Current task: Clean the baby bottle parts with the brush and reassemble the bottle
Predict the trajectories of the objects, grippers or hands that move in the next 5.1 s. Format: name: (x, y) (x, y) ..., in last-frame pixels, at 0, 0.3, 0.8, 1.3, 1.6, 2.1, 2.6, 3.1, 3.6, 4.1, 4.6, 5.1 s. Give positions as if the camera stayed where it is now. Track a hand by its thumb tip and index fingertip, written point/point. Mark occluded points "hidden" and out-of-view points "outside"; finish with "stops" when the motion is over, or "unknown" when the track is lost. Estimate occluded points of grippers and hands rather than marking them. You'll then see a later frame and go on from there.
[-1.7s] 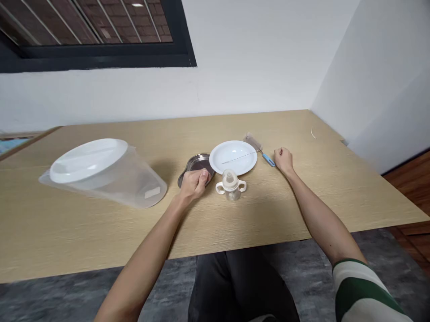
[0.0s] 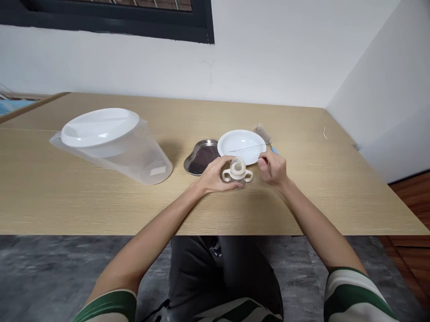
clear bottle cap: (238, 165) (240, 166) (243, 166) (245, 165) (249, 156) (265, 149) (251, 152) (241, 155) (238, 152) stops
left hand: (242, 185)/(238, 161) (241, 180)/(237, 163) (240, 179)/(242, 168) (243, 182)/(242, 169) (242, 181)/(242, 167) (242, 180)/(242, 166) (242, 179)/(241, 167) (242, 180)/(242, 166) (243, 179)/(242, 165) (239, 179)/(240, 168) (241, 184)/(239, 163) (240, 181)/(241, 163)
right hand: (259, 160)/(259, 164) (238, 179)/(242, 164) (234, 175)/(242, 165) (240, 169)/(241, 165) (246, 163)/(250, 150) (259, 153)/(266, 142) (249, 156)/(252, 146) (246, 156)/(246, 151) (259, 151)/(254, 148) (233, 173)/(243, 162) (234, 177)/(239, 167) (237, 175)/(237, 166)

